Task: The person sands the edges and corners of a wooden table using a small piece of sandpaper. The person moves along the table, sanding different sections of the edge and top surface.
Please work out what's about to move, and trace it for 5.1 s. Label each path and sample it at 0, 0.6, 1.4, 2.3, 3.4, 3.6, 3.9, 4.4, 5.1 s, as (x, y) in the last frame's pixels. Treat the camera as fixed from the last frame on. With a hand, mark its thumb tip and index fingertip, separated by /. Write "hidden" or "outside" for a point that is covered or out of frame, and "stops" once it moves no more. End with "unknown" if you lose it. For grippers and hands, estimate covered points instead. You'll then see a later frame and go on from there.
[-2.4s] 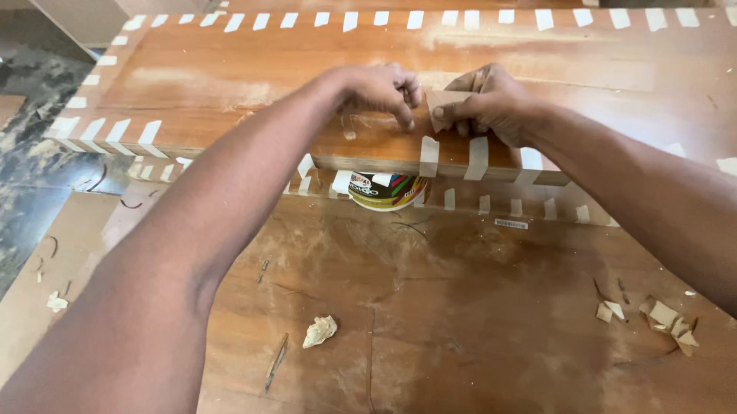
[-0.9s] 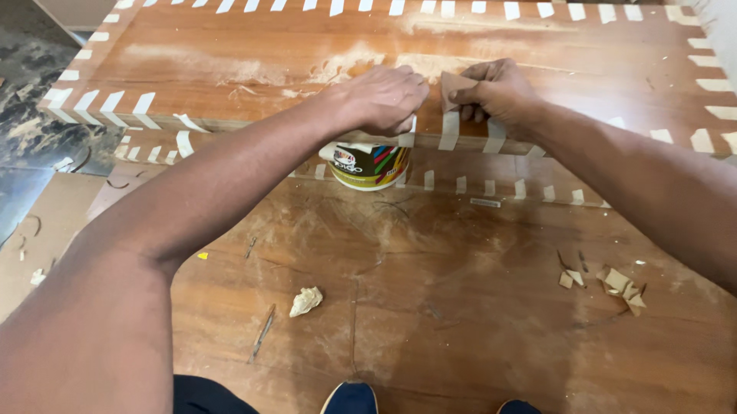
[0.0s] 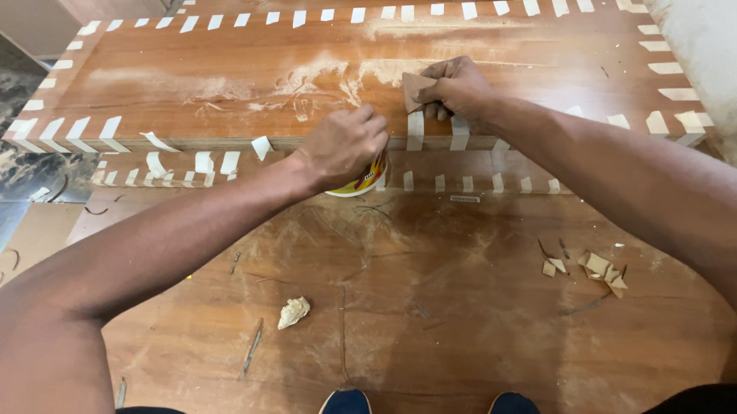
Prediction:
small brown sandpaper piece: (416, 90) (425, 93) (464, 69) (472, 89) (468, 99) (468, 93) (473, 90) (495, 64) (492, 64)
white masking tape strip: (415, 130) (415, 130) (414, 137) (419, 140) (418, 164) stops
white masking tape strip: (459, 133) (459, 133) (459, 133) (459, 133) (459, 133) (459, 133) (456, 134) (465, 134) (475, 138)
left hand: (373, 140)/(365, 143) (414, 160)/(389, 157) (420, 121)/(412, 120) (411, 122)/(410, 128) (444, 138)/(426, 129) (445, 122)/(439, 117) (449, 120)/(452, 113) (464, 117)/(452, 118) (461, 124)/(462, 129)
right hand: (418, 96)/(413, 89) (431, 103)/(428, 88) (464, 72)/(463, 63) (480, 95)/(477, 79) (476, 107)/(470, 100) (477, 100)/(471, 95) (479, 99)/(472, 94) (499, 71)/(498, 68) (500, 70)/(498, 66)

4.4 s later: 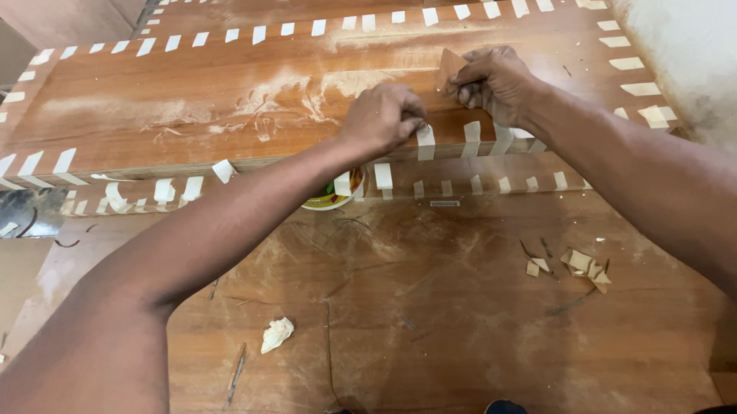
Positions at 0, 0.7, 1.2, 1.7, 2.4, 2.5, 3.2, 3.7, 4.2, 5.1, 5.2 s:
small brown sandpaper piece: (450, 69) (447, 69) (468, 94) (482, 86) (478, 96) (478, 98) (515, 68) (511, 85) (506, 94) (548, 77) (550, 79)
white masking tape strip: (426, 141) (427, 146) (417, 173) stops
white masking tape strip: (471, 138) (471, 138) (471, 138) (471, 138) (471, 138) (471, 138) (463, 138) (463, 174) stops
white masking tape strip: (503, 139) (503, 139) (503, 139) (503, 139) (503, 139) (503, 139) (503, 139) (503, 139) (503, 139) (495, 161) (490, 169)
left hand: (425, 124)/(414, 126) (421, 132)/(421, 137) (433, 240)/(435, 241) (425, 170)/(428, 168) (452, 140)/(451, 87) (451, 138)/(446, 73) (469, 123)/(462, 126) (462, 239)/(472, 219) (487, 112)/(481, 111) (525, 209)/(514, 190) (530, 243)/(529, 218)
right hand: (455, 76)/(454, 73) (456, 74)/(454, 70) (477, 96)/(474, 97) (488, 90)/(485, 78) (488, 104)/(479, 102) (489, 104)/(479, 100) (526, 74)/(527, 72) (518, 88)/(512, 84) (513, 103)/(508, 101) (555, 82)/(551, 81) (556, 85)/(548, 80)

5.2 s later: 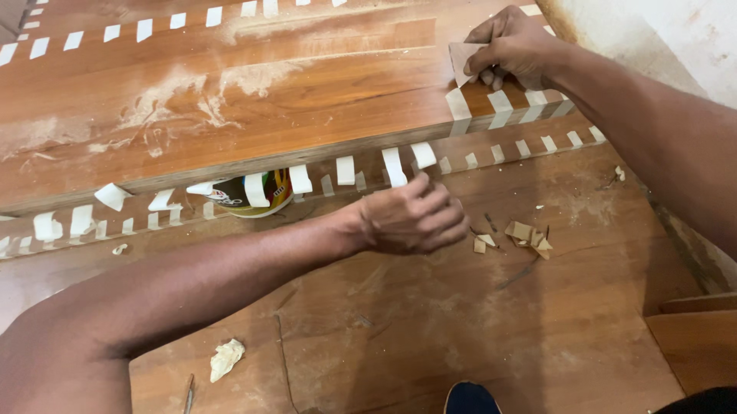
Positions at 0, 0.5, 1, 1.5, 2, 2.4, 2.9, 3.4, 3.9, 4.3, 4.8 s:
small brown sandpaper piece: (463, 61) (462, 56) (476, 30) (467, 32) (445, 17) (201, 102) outside outside outside outside outside
white masking tape strip: (458, 112) (458, 112) (456, 116) (455, 131) (454, 143) hidden hidden hidden hidden hidden hidden
left hand: (455, 234)/(452, 207) (442, 95)/(435, 93) (452, 86)/(443, 85) (476, 148)/(473, 143) (396, 286)/(372, 296) (196, 237)/(186, 241) outside outside outside outside outside
right hand: (469, 67)/(462, 61) (472, 65)/(471, 64) (483, 36)/(490, 33) (475, 39)/(477, 38) (456, 14)/(458, 29) (203, 90)/(207, 103) outside outside outside outside outside

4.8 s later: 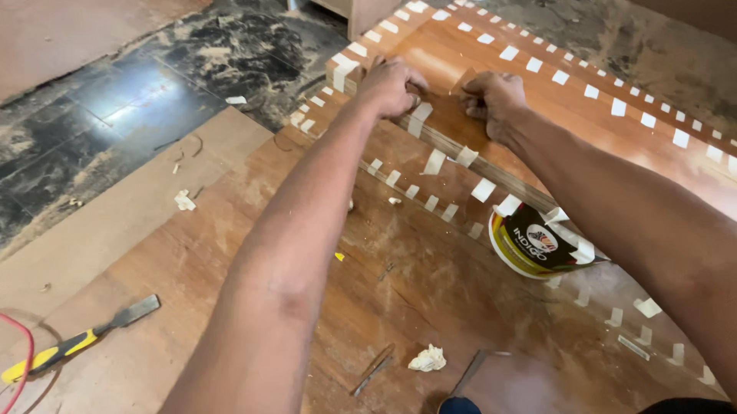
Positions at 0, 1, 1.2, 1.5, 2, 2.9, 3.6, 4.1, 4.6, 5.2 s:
small brown sandpaper piece: (464, 83) (460, 86) (460, 84) (462, 89) (465, 85) (466, 86) (445, 81) (422, 68) (414, 73) (431, 59)
white masking tape strip: (418, 118) (418, 127) (418, 129) (418, 131) (420, 132) hidden (405, 147) (412, 137) stops
left hand: (410, 101)/(434, 87) (436, 90)/(428, 88) (427, 96)/(432, 89) (437, 88)/(434, 96) (430, 103)/(430, 89) (424, 113)/(411, 113) (393, 173)/(376, 171) (383, 93)/(367, 105) (406, 111)/(360, 111) (390, 100)/(400, 88)
right hand: (471, 83)/(474, 85) (465, 84)/(468, 87) (463, 82)/(467, 86) (465, 84)/(469, 87) (469, 83)/(469, 90) (470, 82)/(469, 87) (449, 78)/(448, 82) (425, 71)/(418, 70) (415, 77)/(412, 68) (433, 58)/(434, 57)

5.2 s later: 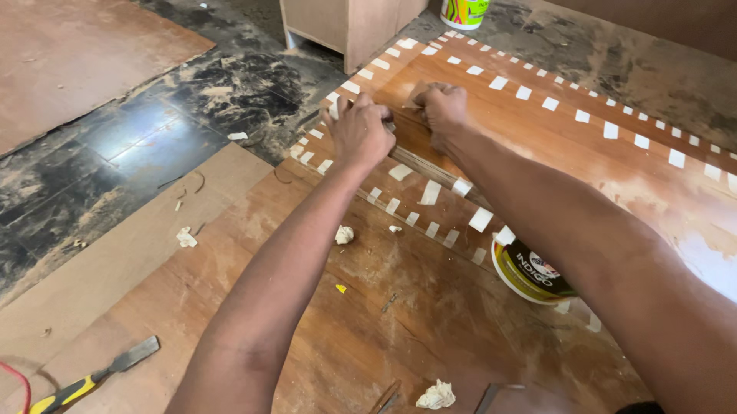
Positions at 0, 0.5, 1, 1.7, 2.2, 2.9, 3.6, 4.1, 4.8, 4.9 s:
small brown sandpaper piece: (416, 95) (413, 95) (414, 96) (412, 94) (412, 96) (400, 98) (385, 97) (389, 90) stops
left hand: (378, 136)/(387, 124) (377, 115)/(373, 119) (373, 123)/(372, 122) (390, 114)/(391, 117) (372, 144)/(386, 132) (349, 165)/(329, 178) (379, 128)/(333, 120) (369, 113)/(361, 96) (357, 105)/(365, 97) (358, 105)/(371, 95)
right hand: (417, 94)/(418, 93) (415, 95)/(416, 91) (418, 94)/(417, 95) (413, 95)/(413, 97) (415, 94)/(418, 85) (401, 100)/(396, 98) (386, 102)/(383, 103) (389, 90)/(392, 92) (401, 82)/(403, 87) (401, 80)/(404, 86)

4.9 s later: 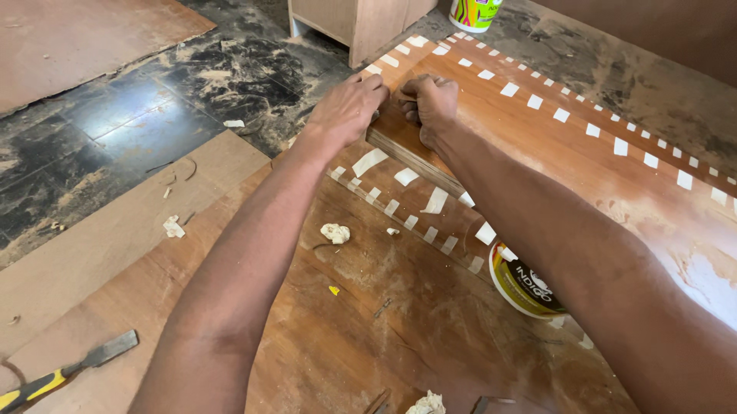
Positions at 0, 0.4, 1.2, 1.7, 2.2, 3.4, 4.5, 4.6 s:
small brown sandpaper piece: (400, 91) (400, 91) (403, 93) (394, 92) (379, 80) (373, 84) (375, 79) (376, 79)
left hand: (361, 105)/(375, 96) (373, 93)/(369, 99) (359, 127)/(350, 107) (340, 158)/(319, 171) (320, 138)/(324, 147) (342, 110)/(335, 89) (344, 100)/(357, 91) (342, 104)/(357, 93)
right hand: (409, 83)/(411, 89) (410, 84)/(413, 89) (408, 84)/(411, 90) (398, 85)/(402, 92) (377, 86)/(374, 90) (370, 89)/(371, 91) (375, 77)/(380, 83) (377, 77)/(382, 84)

